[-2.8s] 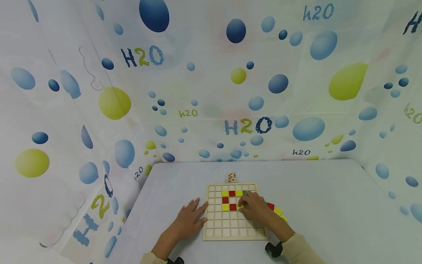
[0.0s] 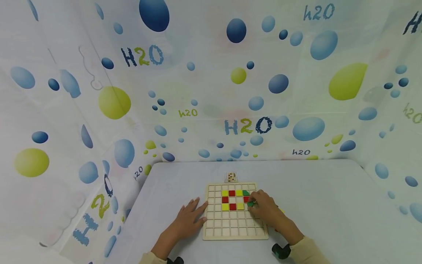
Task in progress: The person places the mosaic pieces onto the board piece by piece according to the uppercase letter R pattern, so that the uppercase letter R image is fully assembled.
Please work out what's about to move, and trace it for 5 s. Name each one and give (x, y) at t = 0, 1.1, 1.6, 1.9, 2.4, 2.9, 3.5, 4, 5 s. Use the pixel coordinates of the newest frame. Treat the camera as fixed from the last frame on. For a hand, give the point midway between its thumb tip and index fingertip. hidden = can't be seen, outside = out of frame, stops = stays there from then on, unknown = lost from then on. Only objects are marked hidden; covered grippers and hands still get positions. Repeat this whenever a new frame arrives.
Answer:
red square tile: hidden (274, 205) (278, 202) (277, 200) (263, 195) (238, 201) (225, 215) stops
right hand: (243, 206) (261, 203) (272, 205) (270, 202) (256, 196) (230, 204) (217, 216) (218, 217) (254, 211)

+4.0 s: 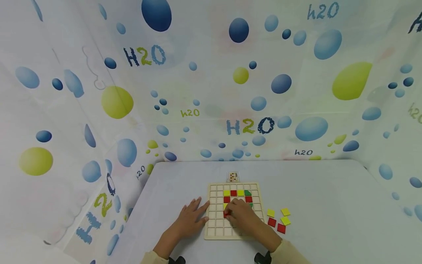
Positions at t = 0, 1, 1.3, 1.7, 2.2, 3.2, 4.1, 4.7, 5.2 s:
yellow square tile: (271, 213) (271, 210) (271, 209) (268, 205) (266, 201) (235, 213) stops
yellow square tile: (286, 212) (286, 212) (286, 212) (286, 212) (286, 212) (286, 212) (284, 208) (283, 206) (278, 204)
right hand: (220, 217) (256, 211) (266, 210) (262, 206) (259, 203) (228, 216) (261, 207) (276, 207) (271, 205)

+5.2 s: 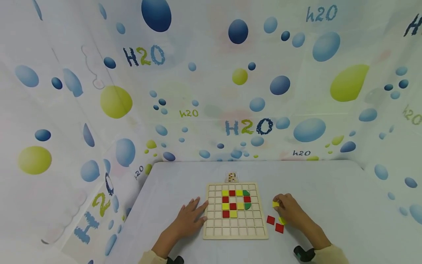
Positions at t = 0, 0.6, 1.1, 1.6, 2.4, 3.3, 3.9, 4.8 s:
yellow square tile: (276, 204) (244, 211) (227, 222) stops
red square tile: (270, 220) (270, 220) (270, 220) (270, 220) (271, 219) (257, 208) (241, 219) (242, 222)
right hand: (269, 206) (237, 214) (219, 224) (220, 225) (256, 216) (249, 210) (234, 224) (265, 214)

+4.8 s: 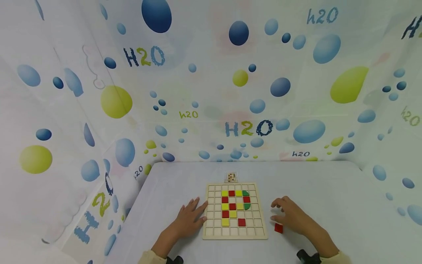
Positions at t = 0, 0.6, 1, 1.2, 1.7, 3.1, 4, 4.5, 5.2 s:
red square tile: (278, 228) (277, 227) (275, 226) (271, 223) (241, 220) (225, 231) stops
yellow square tile: (282, 220) (282, 220) (282, 220) (282, 220) (282, 220) (282, 220) (282, 215) (271, 214) (251, 232)
right hand: (264, 214) (268, 229) (267, 228) (263, 225) (232, 225) (229, 230) (274, 217) (263, 216) (244, 236)

